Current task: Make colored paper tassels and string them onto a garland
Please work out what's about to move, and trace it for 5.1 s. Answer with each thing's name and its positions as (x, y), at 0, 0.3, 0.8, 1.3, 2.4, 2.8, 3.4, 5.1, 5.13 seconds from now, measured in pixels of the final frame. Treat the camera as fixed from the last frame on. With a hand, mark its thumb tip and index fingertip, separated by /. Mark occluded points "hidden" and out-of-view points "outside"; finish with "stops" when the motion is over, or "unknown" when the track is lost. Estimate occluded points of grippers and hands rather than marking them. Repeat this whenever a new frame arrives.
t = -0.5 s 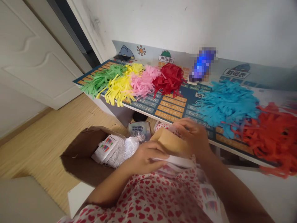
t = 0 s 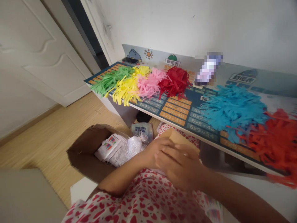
white tassel garland package: (173, 160) (171, 158) (172, 155) (173, 156) (158, 145) (169, 151) (182, 161) (172, 166) (175, 163)
left hand: (178, 160)/(177, 156) (170, 156)/(174, 151) (169, 159)/(175, 150) (167, 152)/(173, 150) (146, 137)/(146, 133) (155, 143)/(157, 139) (175, 155)/(179, 153) (182, 153)/(181, 150) (182, 153)/(181, 150)
right hand: (160, 177)/(150, 166) (180, 169)/(180, 151) (184, 156)/(183, 152) (183, 156)/(183, 151) (165, 143)/(167, 138) (178, 151)/(178, 142) (194, 164)/(194, 157) (176, 144)/(173, 148) (181, 141)/(177, 144)

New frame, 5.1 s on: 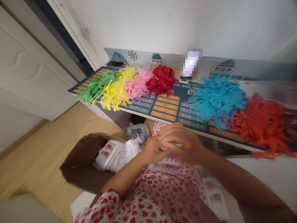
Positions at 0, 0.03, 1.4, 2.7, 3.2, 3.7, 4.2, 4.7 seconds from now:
white tassel garland package: (166, 162) (168, 160) (171, 158) (177, 155) (180, 155) (181, 156) (182, 158) (172, 157)
left hand: (175, 148)/(174, 146) (175, 148)/(174, 146) (174, 150)/(176, 148) (173, 151)/(177, 147) (169, 154)/(180, 151) (176, 155)/(179, 152) (179, 155)/(180, 148) (165, 150)/(164, 146)
right hand: (166, 141)/(164, 145) (170, 137)/(167, 141) (182, 155)/(177, 154) (188, 152)/(184, 146) (188, 153)/(184, 147) (187, 154)/(184, 147) (185, 155)/(181, 150) (187, 157)/(182, 150)

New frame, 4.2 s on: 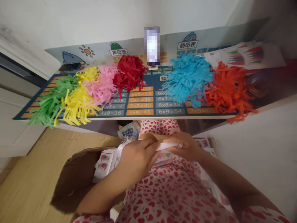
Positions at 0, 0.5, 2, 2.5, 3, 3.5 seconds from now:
white tassel garland package: (164, 154) (157, 154) (170, 140) (165, 145) (158, 151) (156, 147)
left hand: (160, 152)/(160, 144) (147, 150)/(147, 145) (152, 143)/(150, 139) (153, 142)/(149, 129) (144, 141)/(143, 128) (144, 142)/(139, 129)
right hand: (166, 149)/(162, 145) (171, 148)/(166, 141) (187, 137)/(181, 127) (178, 138)/(176, 124) (169, 149)/(169, 127) (166, 148)/(164, 126)

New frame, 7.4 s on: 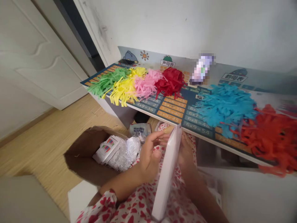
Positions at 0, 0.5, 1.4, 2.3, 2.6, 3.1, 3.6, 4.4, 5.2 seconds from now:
white tassel garland package: (168, 170) (165, 154) (159, 143) (157, 147) (155, 145) (156, 144) (157, 144) (156, 146) (171, 141)
left hand: (158, 151)/(162, 132) (155, 125)/(159, 124) (143, 120)/(139, 120) (141, 121)/(138, 120) (138, 122)/(136, 121) (137, 123)/(135, 121) (138, 124)/(135, 123) (138, 126)/(135, 124) (153, 132)/(153, 127)

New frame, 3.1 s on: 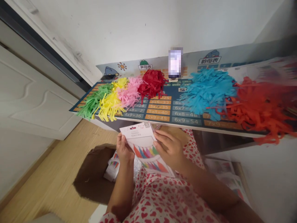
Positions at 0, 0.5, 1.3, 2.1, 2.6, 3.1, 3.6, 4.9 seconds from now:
white tassel garland package: (147, 150) (148, 150) (147, 152) (161, 143) (164, 138) (163, 141) (161, 142) (159, 147)
left hand: (125, 135)/(124, 134) (126, 136)/(125, 135) (127, 138)/(125, 136) (141, 139)/(140, 135) (148, 145)/(149, 138) (145, 147)/(146, 141) (140, 141)/(142, 135) (140, 133)/(139, 132)
right hand: (156, 143)/(151, 134) (158, 139)/(157, 137) (157, 142)/(158, 140) (177, 128)/(180, 129) (184, 130)/(182, 126) (182, 131)/(178, 125) (182, 133)/(183, 132) (173, 129)/(175, 127)

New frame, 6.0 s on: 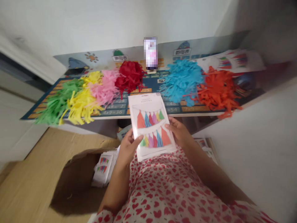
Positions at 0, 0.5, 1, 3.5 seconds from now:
white tassel garland package: (151, 126) (233, 169) hidden hidden
bundle of white string: (120, 155) (120, 155) (120, 155) (117, 137)
left hand: (143, 137)/(140, 126) (145, 130)/(144, 127) (145, 127)/(141, 125) (121, 144)/(122, 140)
right hand: (164, 126)/(163, 118) (249, 169)/(246, 165) (194, 136)/(192, 134) (129, 136)/(130, 138)

